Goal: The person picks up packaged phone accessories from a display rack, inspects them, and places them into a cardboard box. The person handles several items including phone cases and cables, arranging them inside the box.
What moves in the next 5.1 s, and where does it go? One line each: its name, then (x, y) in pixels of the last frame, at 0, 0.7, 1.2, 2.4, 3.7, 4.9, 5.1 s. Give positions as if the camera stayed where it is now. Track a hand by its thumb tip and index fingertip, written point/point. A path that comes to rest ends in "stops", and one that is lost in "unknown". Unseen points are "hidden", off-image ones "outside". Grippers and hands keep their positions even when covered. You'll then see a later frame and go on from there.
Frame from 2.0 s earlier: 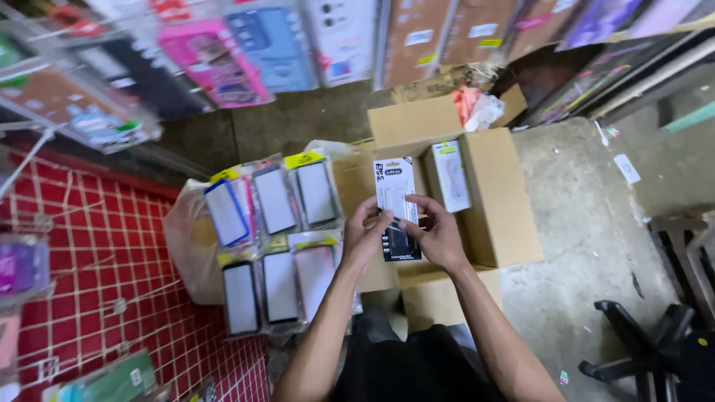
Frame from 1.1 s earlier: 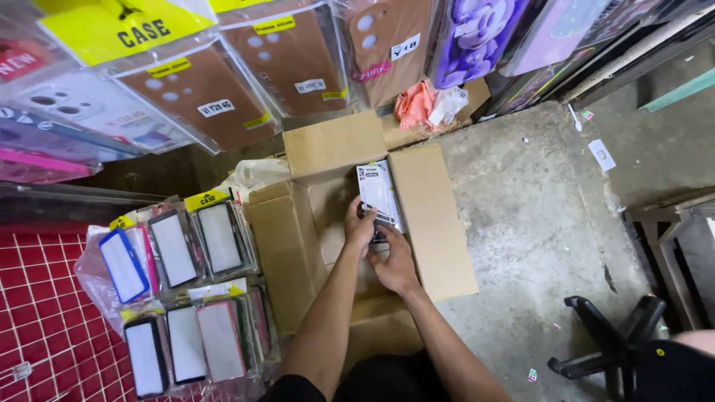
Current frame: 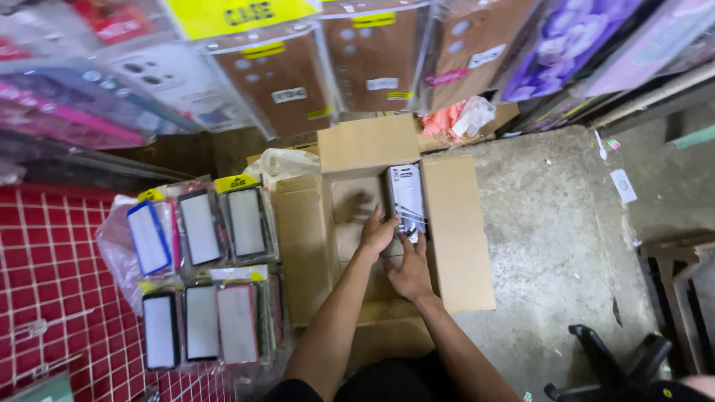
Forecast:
pink cartoon phone case: (238, 324) (254, 322) (260, 313) (225, 307) (157, 311) (126, 314) (129, 311)
clear plastic sleeve: (238, 317) (253, 314) (260, 306) (223, 299) (144, 301) (75, 303) (71, 301)
left hand: (399, 216)/(378, 203) (240, 302)/(228, 290) (245, 308)/(234, 293) (219, 299)/(224, 292) (147, 295)/(166, 278) (74, 312)/(92, 271) (68, 309)/(83, 277)
right hand: (387, 264)/(402, 232) (279, 299)/(278, 283) (266, 313)/(278, 286) (221, 314)/(233, 297) (139, 356)/(151, 307) (159, 320)/(139, 310) (168, 313)/(142, 308)

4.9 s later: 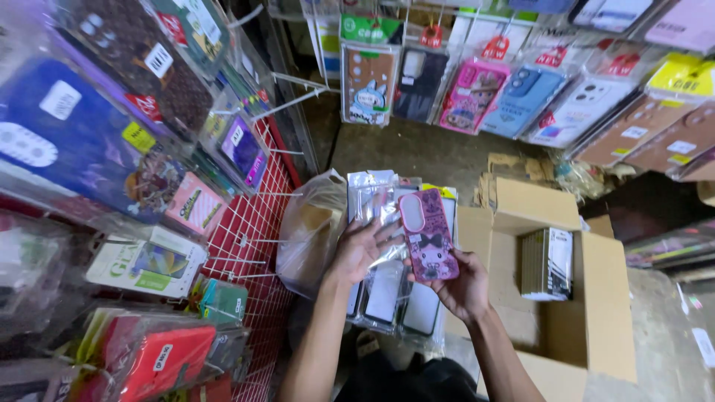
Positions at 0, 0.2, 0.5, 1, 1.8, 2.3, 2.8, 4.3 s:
pink cartoon phone case: (428, 234) (437, 232) (450, 229) (472, 225) (474, 224) (461, 226) (458, 224) (512, 246)
clear plastic sleeve: (373, 216) (379, 212) (391, 200) (419, 179) (423, 176) (413, 175) (414, 172) (471, 174)
left hand: (376, 220)/(380, 199) (377, 216)/(381, 200) (381, 203)/(385, 183) (401, 181)/(416, 153) (400, 177)/(422, 150) (390, 179)/(409, 146) (396, 179)/(410, 144) (458, 180)/(474, 161)
right hand: (457, 248)/(423, 239) (468, 244)/(431, 236) (483, 243)/(444, 234) (511, 243)/(466, 228) (513, 245)/(466, 228) (502, 246)/(460, 225) (498, 246)/(452, 226) (540, 286)/(507, 229)

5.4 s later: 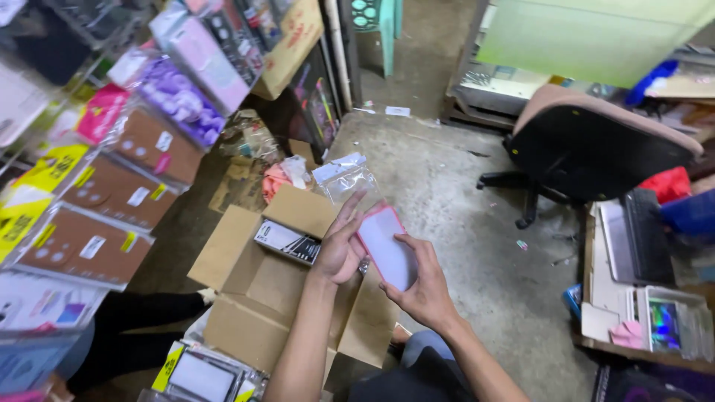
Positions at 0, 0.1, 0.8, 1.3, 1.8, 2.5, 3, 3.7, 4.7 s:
pink cartoon phone case: (388, 248) (394, 241) (410, 209) (417, 215) (420, 220) (417, 214) (415, 210) (406, 219) (298, 304)
clear plastic sleeve: (355, 195) (362, 189) (380, 162) (369, 142) (368, 141) (377, 147) (382, 154) (385, 187) (257, 285)
left hand: (358, 213)/(365, 190) (368, 207)/(379, 186) (368, 162)/(393, 159) (355, 141)/(381, 137) (354, 140)/(377, 132) (359, 141)/(388, 138) (364, 143)/(393, 145) (396, 197)/(403, 185) (251, 277)/(280, 259)
right hand: (384, 285)/(399, 235) (388, 279)/(406, 229) (400, 241)/(429, 194) (412, 244)/(433, 200) (415, 249)/(436, 206) (410, 244)/(418, 208) (408, 241)/(415, 204) (397, 248)/(404, 208) (313, 344)/(291, 303)

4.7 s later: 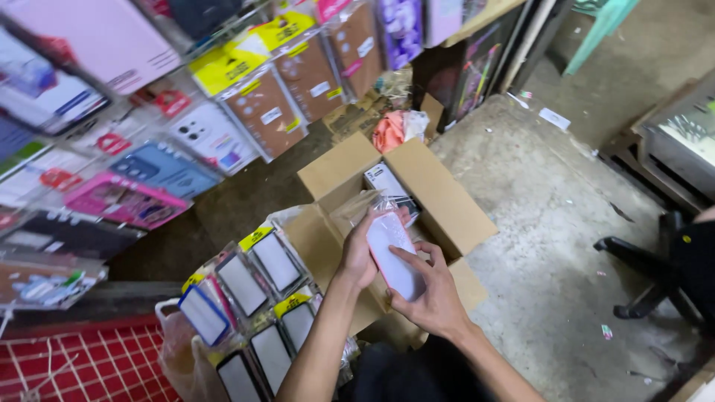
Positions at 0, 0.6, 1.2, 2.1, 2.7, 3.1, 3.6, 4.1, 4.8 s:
pink cartoon phone case: (394, 255) (337, 268) (279, 308) (254, 341) (251, 335) (250, 334) (242, 346) (217, 356) (191, 366)
clear plastic sleeve: (365, 218) (297, 233) (265, 297) (202, 330) (222, 307) (232, 316) (231, 326) (204, 349) (183, 362)
left hand: (366, 208)/(395, 207) (305, 236)/(328, 224) (271, 290)/(279, 267) (186, 339)/(225, 301) (213, 331)/(261, 291) (225, 337)/(273, 302) (217, 352)/(267, 313) (198, 375)/(248, 331) (188, 387)/(242, 352)
right hand: (392, 296)/(392, 250) (340, 310)/(342, 266) (295, 353)/(282, 305) (297, 370)/(276, 364) (286, 379)/(265, 368) (286, 381)/(265, 364) (276, 386)/(273, 368) (257, 399)/(235, 381) outside

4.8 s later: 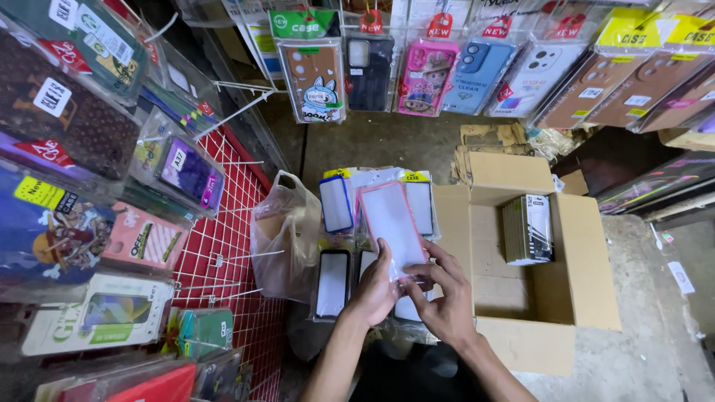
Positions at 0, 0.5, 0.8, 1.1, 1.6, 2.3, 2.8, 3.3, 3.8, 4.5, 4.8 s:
pink cartoon phone case: (393, 229) (406, 234) (406, 242) (401, 244) (397, 241) (385, 237) (396, 255) (405, 244) (410, 246) (411, 249) (408, 253)
clear plastic sleeve: (390, 222) (403, 227) (404, 235) (399, 239) (396, 236) (382, 232) (396, 251) (404, 240) (409, 242) (410, 246) (407, 249)
left hand: (379, 242)/(420, 250) (379, 246)/(408, 249) (374, 231)/(378, 232) (371, 232)/(379, 235) (389, 234)/(391, 231) (374, 227)/(378, 222) (387, 244)/(393, 244) (389, 246)/(366, 209) (407, 286)/(405, 283) (405, 297)/(401, 281) (401, 296)/(397, 290)
right hand: (406, 283)/(409, 270) (419, 287)/(422, 278) (414, 296)/(417, 288) (409, 296)/(410, 288) (410, 294)/(414, 283) (425, 328)/(414, 281) (418, 311)/(412, 299) (433, 288)/(425, 288) (434, 278)/(425, 279) (439, 278)/(428, 281) (444, 276)/(430, 284)

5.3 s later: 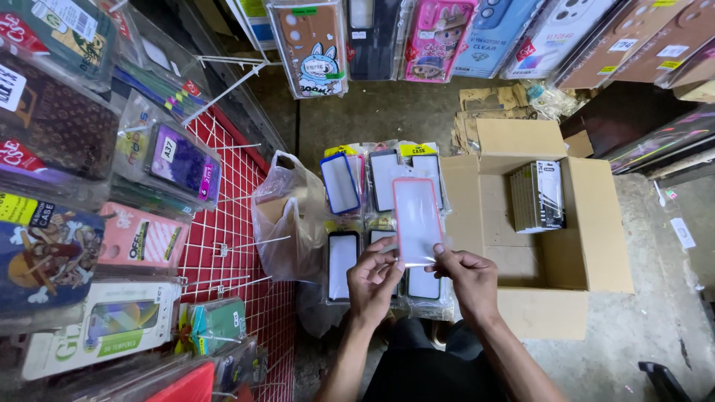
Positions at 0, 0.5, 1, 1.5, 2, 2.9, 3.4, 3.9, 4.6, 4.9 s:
pink cartoon phone case: (418, 221) (428, 221) (427, 221) (428, 220) (437, 224) (425, 229) (428, 231) (443, 233) (502, 227) (536, 240)
clear plastic sleeve: (418, 217) (428, 215) (426, 215) (428, 214) (438, 217) (425, 222) (427, 224) (443, 226) (501, 220) (535, 235)
left hand: (400, 264)/(400, 261) (404, 264)/(402, 261) (405, 267)/(403, 266) (400, 265)/(400, 264) (407, 271)/(401, 271) (425, 257)/(422, 262) (417, 249)/(423, 256) (441, 257)/(433, 264) (486, 241)/(488, 260) (521, 251)/(521, 270)
right hand: (439, 249)/(433, 262) (442, 251)/(443, 270) (445, 253)/(444, 258) (444, 261)/(443, 258) (448, 258)/(452, 258) (429, 261)/(451, 234) (442, 253)/(432, 256) (460, 254)/(451, 255) (527, 246)/(513, 253) (557, 258)/(547, 265)

